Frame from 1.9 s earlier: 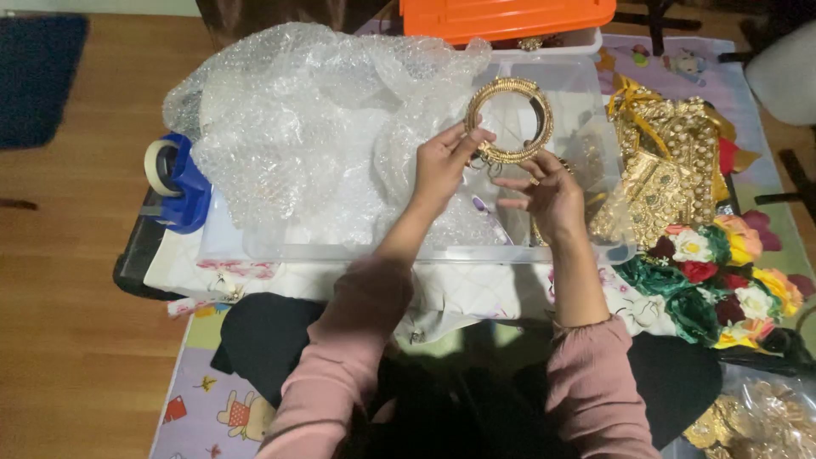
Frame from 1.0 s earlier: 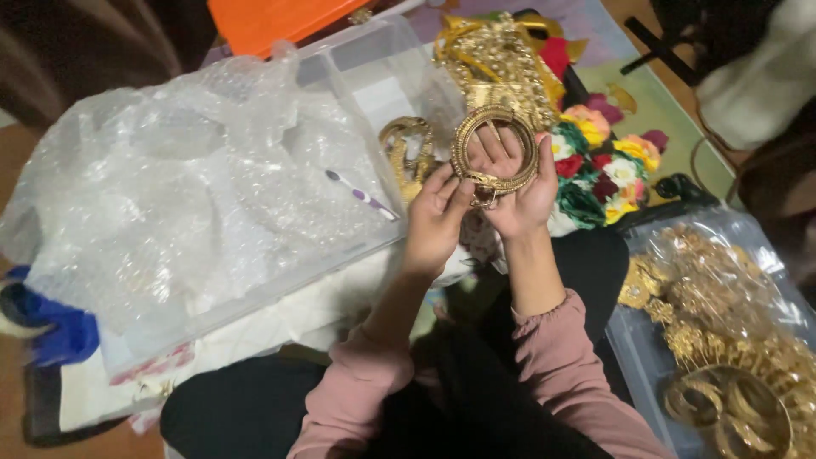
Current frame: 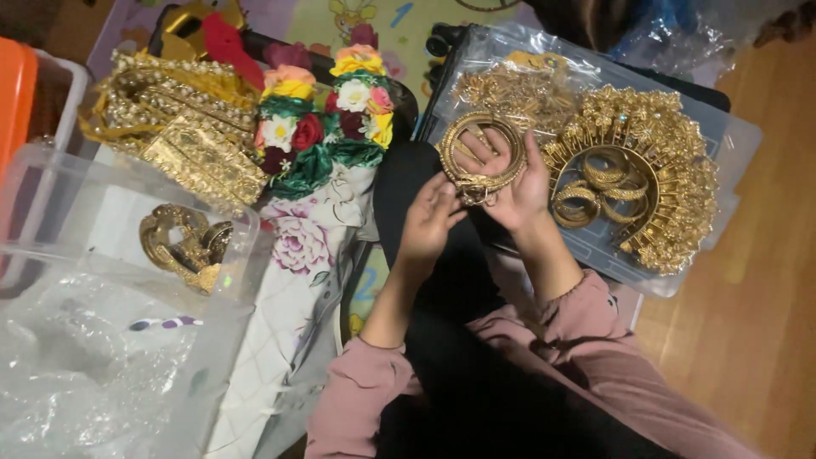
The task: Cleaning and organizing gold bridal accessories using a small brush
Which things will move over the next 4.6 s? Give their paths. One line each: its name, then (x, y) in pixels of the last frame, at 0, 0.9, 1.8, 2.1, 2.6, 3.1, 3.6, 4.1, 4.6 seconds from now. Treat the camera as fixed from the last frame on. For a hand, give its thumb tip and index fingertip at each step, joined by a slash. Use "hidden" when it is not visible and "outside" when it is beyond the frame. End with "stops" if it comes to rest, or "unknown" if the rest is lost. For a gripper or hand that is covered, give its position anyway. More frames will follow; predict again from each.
round gold bangle: (482, 153) (582, 217) (565, 218) (561, 218) (557, 226) (560, 225) (568, 223) (563, 232) (563, 232)
left hand: (451, 187)/(446, 174) (553, 225)/(561, 211) (563, 241)/(563, 222) (558, 238)/(561, 221) (556, 244)/(548, 223) (565, 247)/(557, 227) (553, 231)/(550, 206) (468, 196)/(447, 154) (290, 205)/(240, 168)
right hand: (536, 132)/(494, 133) (632, 216)/(600, 203) (608, 192)/(593, 205) (593, 191)/(594, 202) (585, 211)/(592, 209) (589, 220)/(595, 209) (587, 204)/(617, 176) (472, 187)/(515, 140) (320, 196)/(338, 145)

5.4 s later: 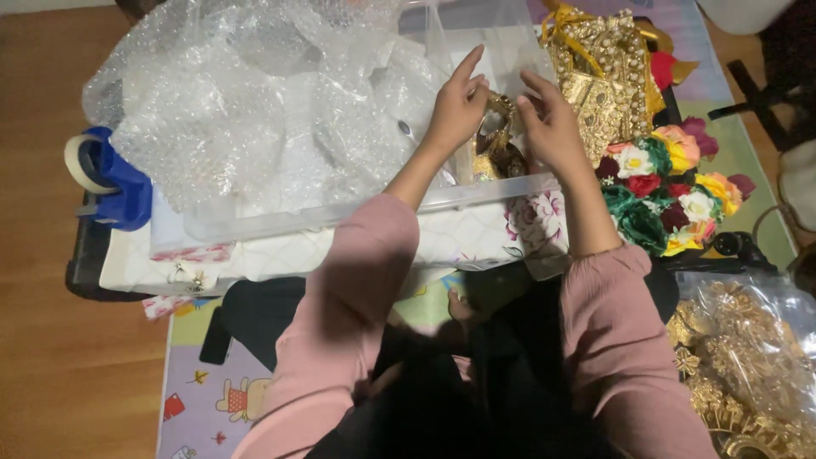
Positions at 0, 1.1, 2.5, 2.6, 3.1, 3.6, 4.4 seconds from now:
open hinged gold bangle with chain: (497, 121) (497, 121) (489, 141) (488, 139) (486, 134) (494, 126) (500, 112)
left hand: (484, 90)/(481, 49) (477, 117)/(483, 99) (469, 154)/(474, 136) (478, 170)/(472, 140) (479, 177)/(471, 151) stops
right hand: (521, 103)/(524, 74) (486, 124)/(488, 127) (488, 131)/(491, 128) (487, 132)/(493, 127) (496, 130)/(501, 121) (506, 117)/(515, 109) (516, 108)/(526, 96)

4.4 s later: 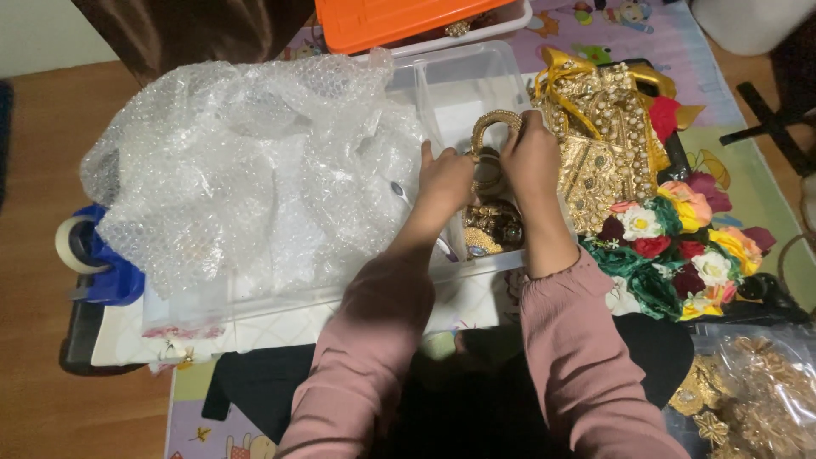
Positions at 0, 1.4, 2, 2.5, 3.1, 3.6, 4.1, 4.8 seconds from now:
open hinged gold bangle with chain: (497, 138) (502, 133) (502, 132) (507, 130) (512, 129) (517, 132) stops
gold medallion bracelet with gem: (481, 244) (481, 244) (486, 226) stops
left hand: (475, 203)/(464, 182) (483, 197)/(482, 175) (488, 212)/(491, 196) (481, 227)/(487, 203) (488, 198)/(483, 199) (492, 187)/(486, 185) (470, 176)/(467, 169) (484, 144)/(480, 134)
right hand: (513, 135)/(524, 123) (515, 130)/(532, 118) (515, 126)/(532, 116) (521, 124)/(536, 113) (528, 123)/(545, 112) (535, 124)/(553, 115) (540, 125)/(559, 114) (552, 116)/(566, 107)

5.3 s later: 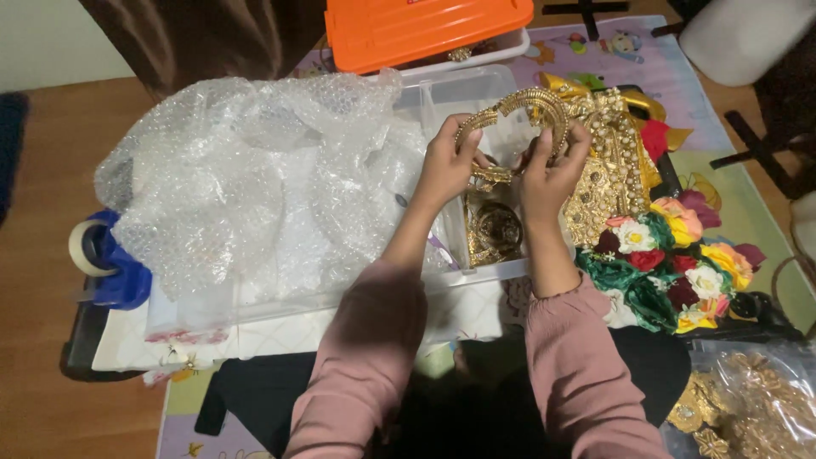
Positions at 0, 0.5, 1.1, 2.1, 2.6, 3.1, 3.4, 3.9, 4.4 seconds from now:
open hinged gold bangle with chain: (514, 133) (474, 148) (441, 173) (406, 154) (400, 155) (388, 156) (369, 148) (377, 146) (380, 145)
purple and white toothbrush: (431, 238) (431, 238) (431, 238) (431, 238) (431, 238) (431, 238) (431, 238) (447, 218) (461, 221)
left hand: (476, 134)/(479, 120) (443, 135)/(446, 133) (389, 137)/(436, 153) (343, 143)/(392, 137) (333, 144)/(385, 139) (314, 149)/(363, 136) (300, 146)/(347, 136) (310, 137)/(358, 131) (335, 135)/(366, 111)
right hand: (554, 132)/(566, 117) (509, 146)/(517, 131) (479, 171)/(471, 160) (451, 175)/(454, 168) (461, 202)/(464, 218) unknown

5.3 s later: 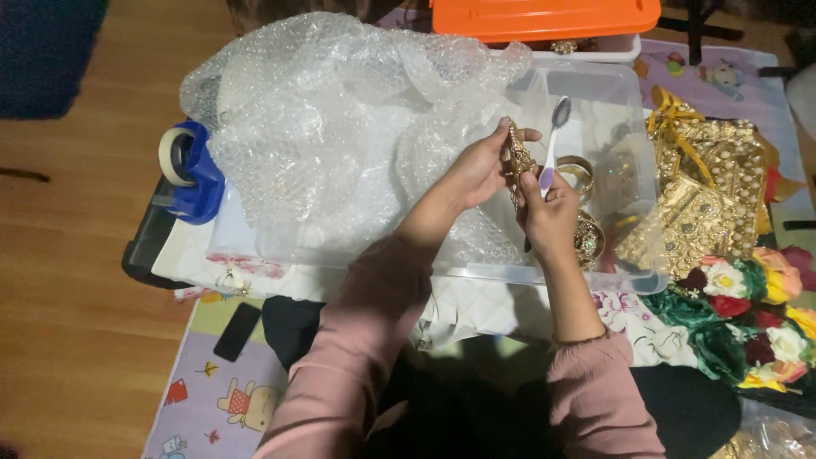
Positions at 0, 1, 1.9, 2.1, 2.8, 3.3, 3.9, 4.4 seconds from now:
purple and white toothbrush: (548, 170) (559, 169) (564, 161) (562, 158) (567, 162) (558, 171) (568, 164) (566, 160)
left hand: (502, 118)/(535, 135) (500, 115)/(518, 142) (493, 116)/(511, 139) (494, 117)/(509, 139) (494, 115)/(513, 137) (496, 117)/(518, 137) (502, 117)/(514, 140) (504, 115)/(507, 143)
right hand: (530, 172)/(526, 181) (562, 139)/(575, 171) (579, 133)/(581, 165) (575, 131)/(576, 163) (579, 134)/(582, 164) (581, 137)/(583, 166) (584, 133)/(579, 162) (582, 132)/(574, 163)

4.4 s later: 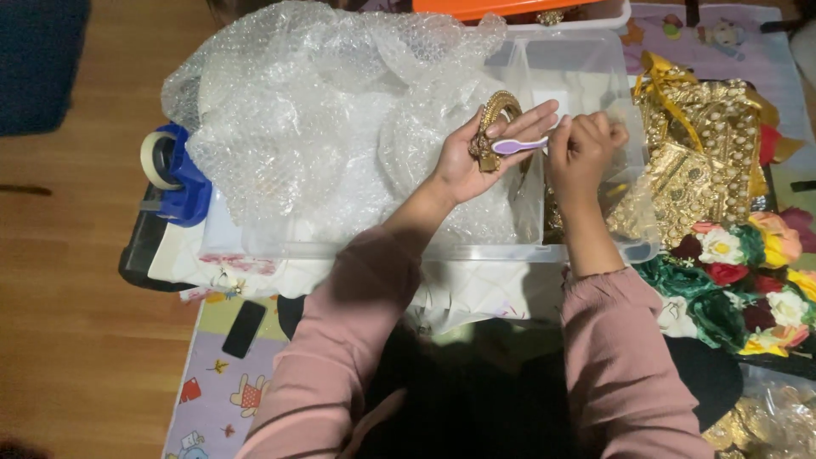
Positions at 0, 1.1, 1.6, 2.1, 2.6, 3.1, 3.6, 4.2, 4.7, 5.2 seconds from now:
open hinged gold bangle with chain: (500, 131) (499, 130) (502, 128) (498, 128) (498, 128) (487, 129) (484, 132) (492, 134) (499, 134) (484, 123)
purple and white toothbrush: (551, 143) (542, 158) (533, 159) (542, 158) (533, 160) (538, 165) (535, 171) (542, 168) (567, 159) (561, 157)
left hand: (483, 101)/(487, 131) (474, 100)/(474, 133) (472, 100)/(469, 131) (469, 99)/(466, 135) (470, 102)/(465, 136) (472, 98)/(477, 129) (475, 100)/(485, 126) (479, 97)/(497, 118) (486, 100)/(504, 119) (488, 104)/(504, 103)
right hand: (566, 113)/(560, 145) (559, 124)/(551, 152) (547, 131)/(548, 167) (548, 137)/(547, 174) (547, 135)/(547, 172) (552, 135)/(559, 171) (558, 139)/(558, 169) (561, 137)/(570, 170) (580, 133)/(583, 168) (584, 133)/(580, 162)

